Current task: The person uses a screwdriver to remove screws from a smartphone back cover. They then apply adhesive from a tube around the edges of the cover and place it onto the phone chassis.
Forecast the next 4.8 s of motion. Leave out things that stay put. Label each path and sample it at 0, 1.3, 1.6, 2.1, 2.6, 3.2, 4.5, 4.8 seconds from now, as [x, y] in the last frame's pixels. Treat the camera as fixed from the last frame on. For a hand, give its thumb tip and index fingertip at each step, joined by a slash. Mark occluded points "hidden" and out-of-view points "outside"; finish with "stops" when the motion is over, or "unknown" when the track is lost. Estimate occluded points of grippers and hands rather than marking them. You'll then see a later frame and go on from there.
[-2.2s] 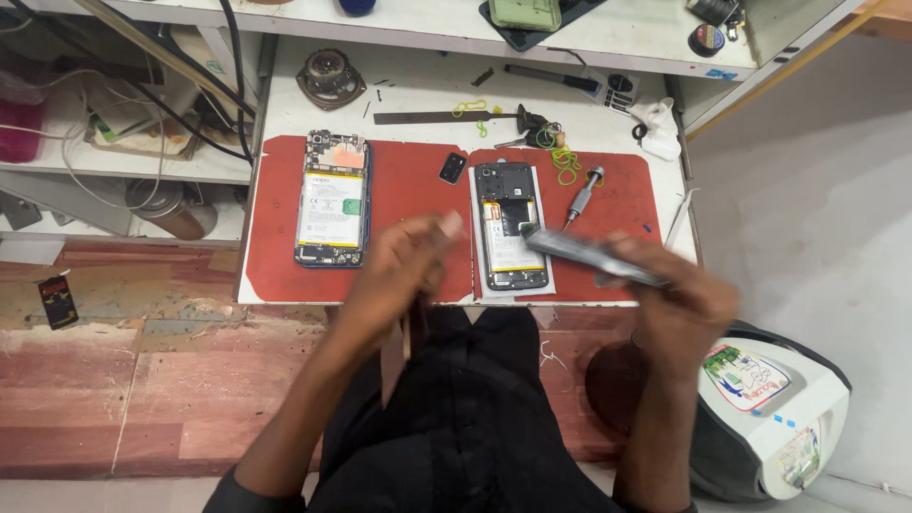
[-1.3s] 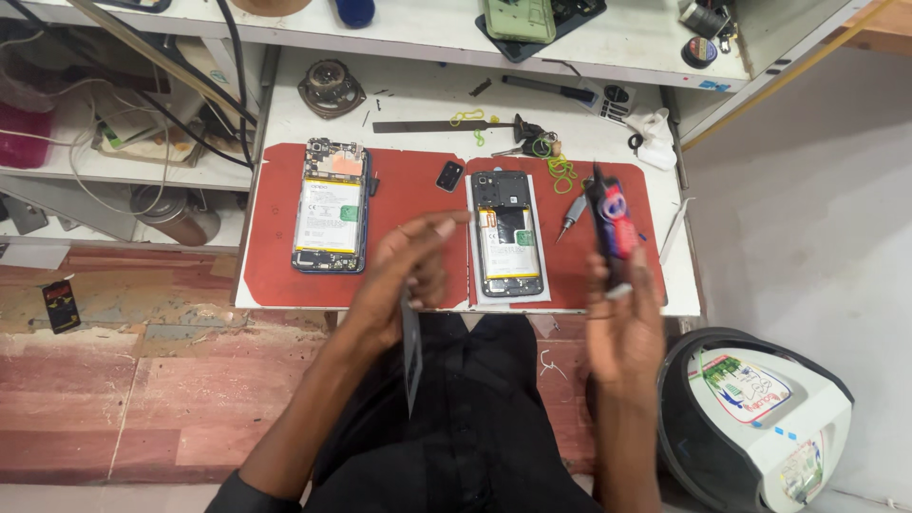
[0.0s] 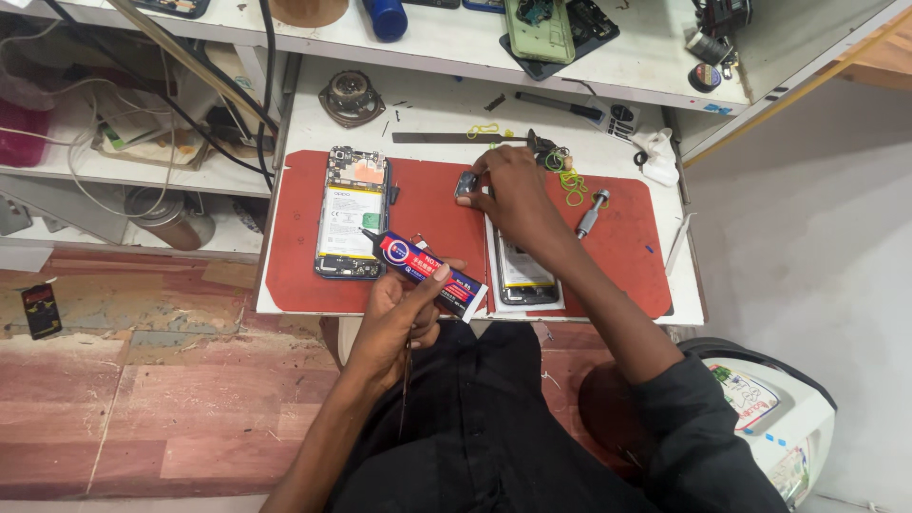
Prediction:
red and blue adhesive tube: [428, 272] [436, 273] [436, 274] [439, 275] [440, 273] [440, 273] [534, 269] [635, 264]
gray phone back cover: [406, 382] [410, 382] [408, 383] [411, 384] [410, 387] [409, 387] [448, 381] [485, 361]
small black camera lens cover: [466, 184] [502, 198] [503, 198] [503, 195] [502, 196] hidden [512, 195] [512, 195]
left hand: [442, 271]/[463, 271] [455, 279]/[467, 274] [456, 280]/[468, 276] [458, 280]/[470, 274] [462, 282]/[469, 277] [464, 281]/[469, 276] [468, 281]/[496, 238] [510, 397]/[492, 263]
right hand: [461, 198]/[480, 171] [506, 214]/[502, 183] [508, 213]/[506, 182] [506, 213]/[507, 181] [504, 204]/[505, 180] [502, 192]/[496, 180] [550, 296]/[533, 285] [683, 283]/[651, 277]

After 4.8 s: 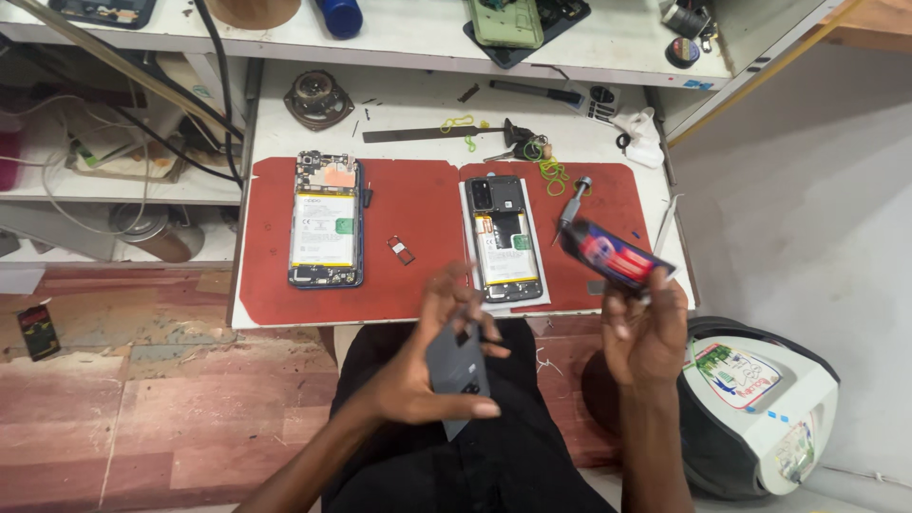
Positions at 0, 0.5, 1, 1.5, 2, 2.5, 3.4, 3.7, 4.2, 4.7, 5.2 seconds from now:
red and blue adhesive tube: [616, 256] [521, 344] [543, 319] [527, 336] [520, 344] [517, 348] [528, 340] [514, 353] [511, 357] [511, 356] [532, 341]
gray phone back cover: [457, 368] [451, 326] [444, 315] [449, 318] [451, 318] [451, 317] [449, 319] stops
left hand: [485, 403]/[461, 267] [382, 263]/[472, 228] [355, 261]/[458, 200] [362, 270]/[468, 211] [367, 273]/[471, 212] [368, 277]/[468, 215] [362, 278]/[464, 214] [364, 283]/[467, 213] [362, 279]/[469, 214] [364, 285]/[467, 219] [366, 292]/[466, 222]
right hand: [664, 273]/[632, 268] [556, 338]/[530, 312] [608, 336]/[536, 269] [570, 353]/[517, 287] [558, 365]/[514, 299] [557, 363]/[511, 299] [561, 360]/[520, 287] [542, 369]/[505, 293] [544, 378]/[506, 300] [547, 371]/[507, 298] [561, 361]/[525, 292]

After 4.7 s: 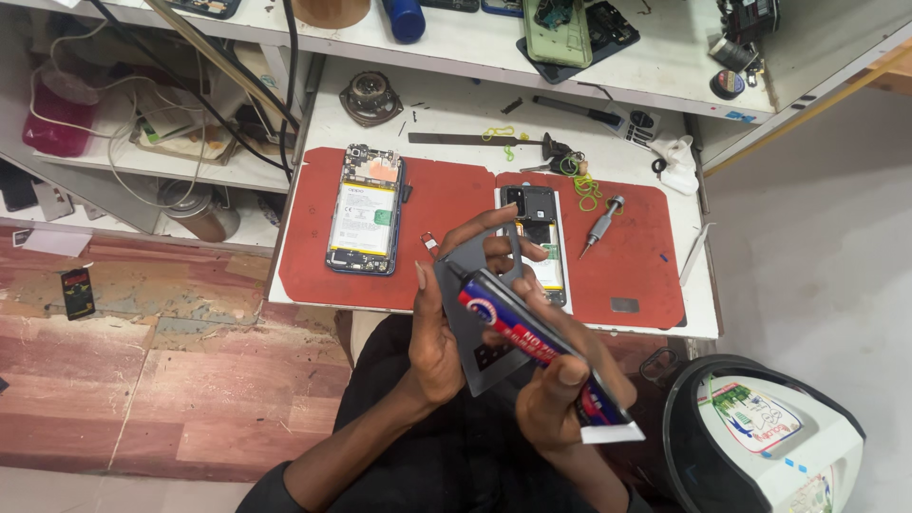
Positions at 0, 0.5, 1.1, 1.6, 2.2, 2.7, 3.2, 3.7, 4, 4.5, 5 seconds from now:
red and blue adhesive tube: [539, 348] [559, 336] [574, 330] [590, 322] [594, 320] [588, 326] [597, 325] [600, 327] [637, 329] [683, 267] [653, 311]
gray phone back cover: [483, 309] [487, 311] [489, 311] [495, 310] [496, 310] [493, 312] [495, 311] [494, 313] [493, 299] [573, 311] [516, 295]
left hand: [408, 263]/[508, 215] [409, 269]/[506, 218] [412, 268]/[506, 210] [421, 272]/[515, 212] [422, 274]/[519, 214] [419, 275]/[516, 216] [427, 278]/[514, 246] [424, 275]/[522, 217] [415, 293]/[489, 199] [407, 327]/[471, 213] [495, 240]/[566, 232]
right hand: [574, 362]/[538, 294] [588, 356]/[555, 292] [603, 344]/[568, 284] [624, 344]/[584, 277] [630, 341]/[590, 276] [623, 346]/[589, 279] [630, 339]/[597, 280] [632, 343]/[603, 286] [688, 347]/[644, 283] [730, 284]/[658, 239] [695, 336]/[657, 266]

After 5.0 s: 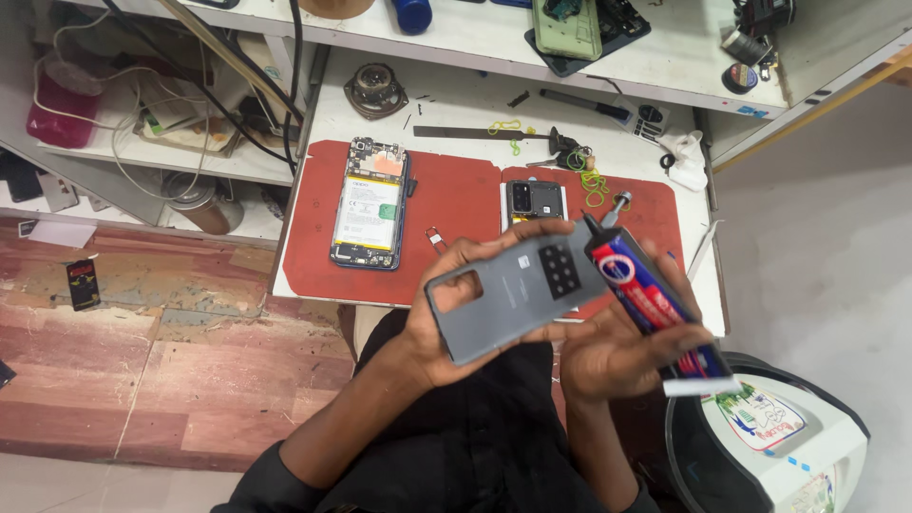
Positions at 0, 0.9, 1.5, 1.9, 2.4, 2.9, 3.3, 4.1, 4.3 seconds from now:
red and blue adhesive tube: [656, 308] [520, 357] [523, 356] [535, 344] [529, 350] [534, 347] [543, 337] [550, 333] [552, 335]
gray phone back cover: [516, 292] [500, 275] stops
left hand: [495, 236]/[568, 228] [480, 231]/[544, 202] [477, 229]/[540, 200] [472, 225]/[536, 198] [468, 224]/[535, 195] [469, 220]/[535, 197] [467, 213]/[536, 196] [452, 213]/[532, 205] [452, 212]/[534, 202]
right hand: [698, 333]/[660, 263] [542, 365]/[520, 310] [546, 359]/[520, 309] [559, 349]/[530, 303] [551, 356]/[523, 307] [558, 345]/[531, 298] [567, 343]/[540, 299] [574, 342]/[543, 295] [575, 338]/[549, 293]

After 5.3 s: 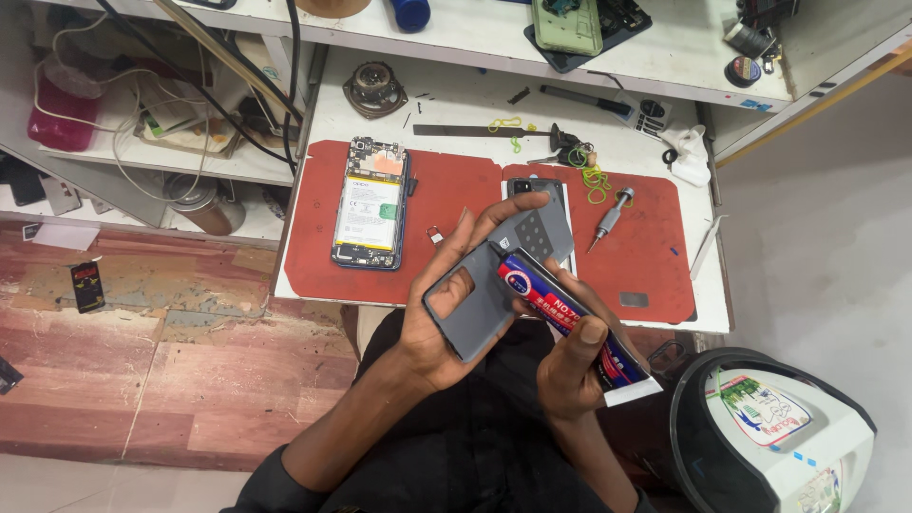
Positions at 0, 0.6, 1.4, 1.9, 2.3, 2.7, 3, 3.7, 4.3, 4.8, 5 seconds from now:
red and blue adhesive tube: [571, 321] [580, 315] [592, 306] [595, 306] [593, 305] [611, 291] [613, 293] [613, 280] [616, 272] [628, 270] [678, 270]
gray phone back cover: [497, 276] [499, 278] [499, 277] [496, 278] [496, 279] [493, 281] [494, 282] [489, 283] [488, 284] [489, 284] [498, 300]
left hand: [457, 215]/[536, 203] [458, 214]/[540, 203] [471, 233]/[532, 192] [467, 231]/[526, 194] [468, 225]/[531, 191] [468, 225]/[536, 187] [468, 228]/[534, 192] [464, 233]/[525, 192] [461, 231]/[521, 192] [461, 242]/[521, 194] [454, 257]/[512, 187]
right hand: [592, 327]/[566, 279] [599, 322]/[572, 274] [614, 309]/[586, 261] [616, 309]/[587, 262] [619, 307]/[588, 258] [634, 294]/[602, 250] [634, 295]/[606, 252] [638, 277]/[609, 237] [639, 268]/[611, 230] [658, 270]/[629, 228] [722, 274]/[664, 235]

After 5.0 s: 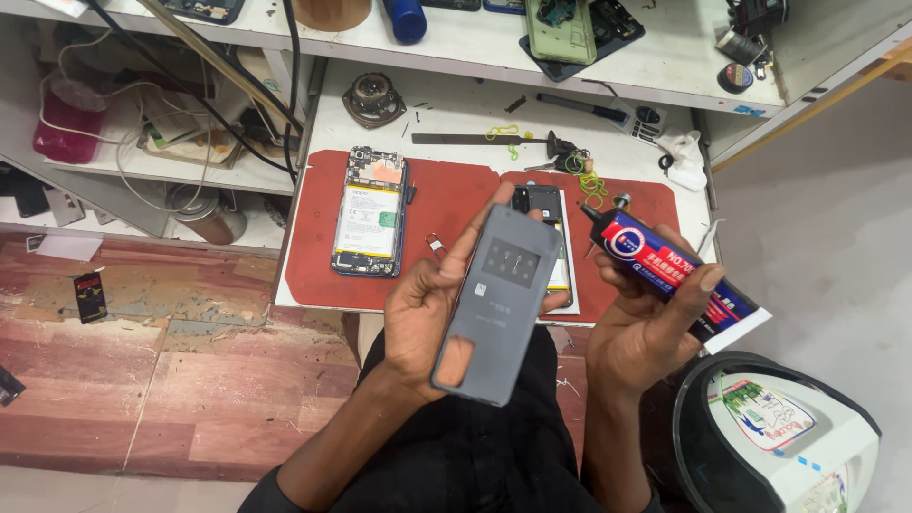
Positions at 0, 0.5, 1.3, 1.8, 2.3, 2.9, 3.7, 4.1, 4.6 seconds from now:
red and blue adhesive tube: [675, 274] [599, 311] [582, 321] [584, 328] [588, 328] [594, 323] [602, 325] [612, 314] [614, 310]
left hand: [451, 262]/[508, 193] [452, 241]/[525, 203] [453, 246]/[530, 211] [453, 250]/[530, 208] [451, 257]/[524, 208] [452, 263]/[516, 202] [463, 282]/[503, 197] [470, 285]/[502, 197] [465, 292]/[499, 199]
right hand: [718, 277]/[661, 238] [607, 305]/[588, 263] [598, 319]/[575, 269] [604, 331]/[581, 279] [607, 336]/[585, 286] [615, 329]/[587, 281] [618, 326]/[592, 287] [631, 311]/[601, 278] [634, 311]/[607, 273]

